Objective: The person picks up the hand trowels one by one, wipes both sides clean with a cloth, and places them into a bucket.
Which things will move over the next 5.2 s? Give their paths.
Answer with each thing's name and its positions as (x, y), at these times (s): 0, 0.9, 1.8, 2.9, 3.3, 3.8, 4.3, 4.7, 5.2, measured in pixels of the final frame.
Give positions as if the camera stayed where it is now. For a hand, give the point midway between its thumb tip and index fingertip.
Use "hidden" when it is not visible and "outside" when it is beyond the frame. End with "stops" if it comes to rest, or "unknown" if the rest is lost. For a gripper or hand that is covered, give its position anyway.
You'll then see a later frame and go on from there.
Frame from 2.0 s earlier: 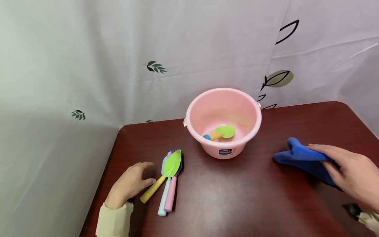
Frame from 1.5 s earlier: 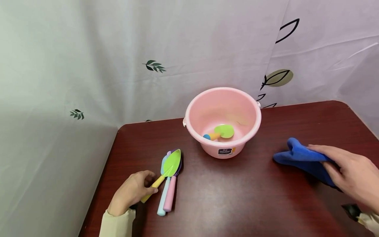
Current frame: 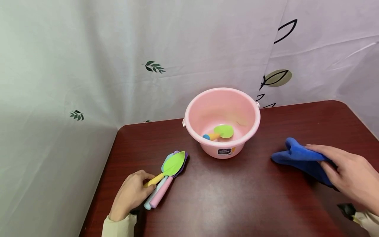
green trowel with yellow handle: (165, 173) (166, 173) (176, 175) (205, 179) (218, 181) (226, 177) (216, 174) stops
purple trowel with pink handle: (171, 178) (169, 179) (173, 171) (167, 174) stops
light blue trowel: (165, 180) (162, 180) (165, 172) (165, 170) stops
blue cloth: (303, 159) (304, 159) (297, 160) (278, 159) (260, 162) (243, 163) (239, 169) stops
left hand: (150, 185) (151, 184) (160, 183) (190, 185) (203, 186) (211, 181) (212, 177) (211, 177) (209, 177)
right hand: (317, 156) (317, 156) (308, 155) (291, 162) (273, 165) (252, 169) (233, 181) (229, 183) (230, 185)

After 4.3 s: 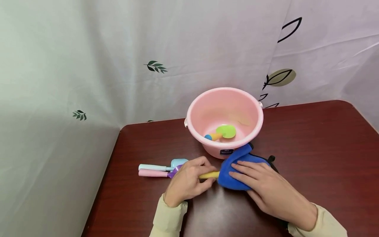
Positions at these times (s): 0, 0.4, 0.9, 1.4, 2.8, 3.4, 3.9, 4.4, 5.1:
green trowel with yellow handle: (218, 174) (216, 175) (218, 173) (222, 173) (220, 174) (222, 174) (227, 177) (219, 175) (220, 174)
blue cloth: (242, 170) (242, 171) (243, 171) (247, 168) (259, 163) (263, 155) (247, 163) (243, 172) (246, 172)
left hand: (214, 178) (213, 178) (211, 177) (209, 177) (206, 178) (207, 178) (212, 180) (215, 179) (214, 177)
right hand: (235, 183) (231, 184) (232, 186) (248, 179) (265, 172) (272, 162) (256, 169) (237, 185) (233, 187)

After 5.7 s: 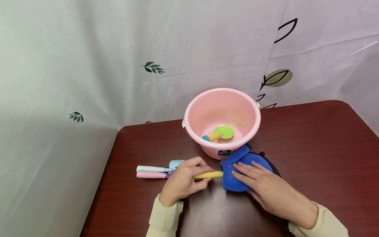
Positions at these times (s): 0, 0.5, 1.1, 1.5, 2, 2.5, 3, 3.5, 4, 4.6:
green trowel with yellow handle: (221, 174) (221, 174) (219, 175) (220, 177) (217, 176) (217, 176) (219, 178) (227, 181) (219, 180) (217, 179)
blue cloth: (245, 170) (247, 168) (251, 165) (252, 165) (256, 157) (257, 155) (259, 154) (245, 164) (234, 174) (236, 176)
left hand: (210, 178) (206, 177) (204, 179) (204, 181) (200, 180) (201, 181) (203, 181) (212, 185) stops
right hand: (238, 185) (246, 178) (252, 174) (253, 171) (264, 162) (268, 157) (271, 155) (255, 167) (241, 180) (230, 192)

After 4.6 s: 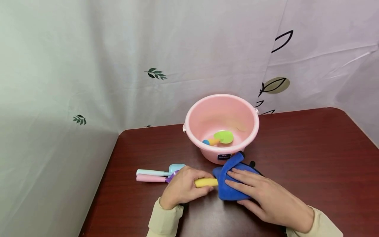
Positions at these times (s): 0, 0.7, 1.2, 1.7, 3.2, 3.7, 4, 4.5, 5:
green trowel with yellow handle: (217, 182) (221, 180) (220, 179) (216, 176) (225, 181) (215, 180) (216, 180) (219, 179) (221, 177)
blue cloth: (236, 179) (237, 175) (237, 172) (240, 169) (240, 170) (235, 179) (237, 180) (238, 178) (240, 173)
left hand: (211, 188) (210, 186) (206, 184) (202, 182) (211, 186) (212, 185) (212, 185) (210, 184) (206, 183)
right hand: (230, 195) (237, 188) (242, 182) (246, 176) (249, 175) (235, 192) (232, 196) (239, 193) (247, 186)

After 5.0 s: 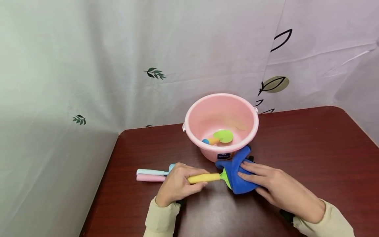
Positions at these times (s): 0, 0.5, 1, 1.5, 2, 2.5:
green trowel with yellow handle: (220, 176) (217, 175) (213, 174) (210, 174) (207, 181) (183, 161)
blue cloth: (240, 172) (244, 170) (248, 168) (251, 165) (252, 165) (263, 164)
left hand: (206, 182) (202, 180) (198, 179) (194, 179) (189, 184) (165, 170)
right hand: (246, 185) (251, 181) (254, 177) (258, 174) (258, 172) (267, 163)

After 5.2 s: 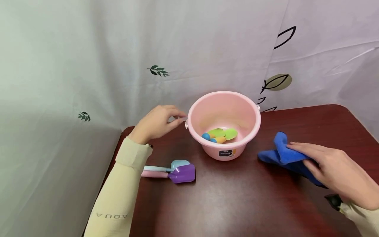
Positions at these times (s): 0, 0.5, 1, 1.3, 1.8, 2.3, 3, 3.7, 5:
purple trowel with pink handle: (169, 175) (169, 175) (169, 175) (169, 175) (170, 176) (171, 177) (171, 178) (171, 179) (178, 181)
left hand: (181, 120) (158, 156) (151, 176) (150, 179) (146, 182) (148, 187) (152, 190) (157, 197) (160, 197)
right hand: (295, 155) (294, 154) (297, 155) (298, 154) (302, 157) (303, 159) (304, 158) stops

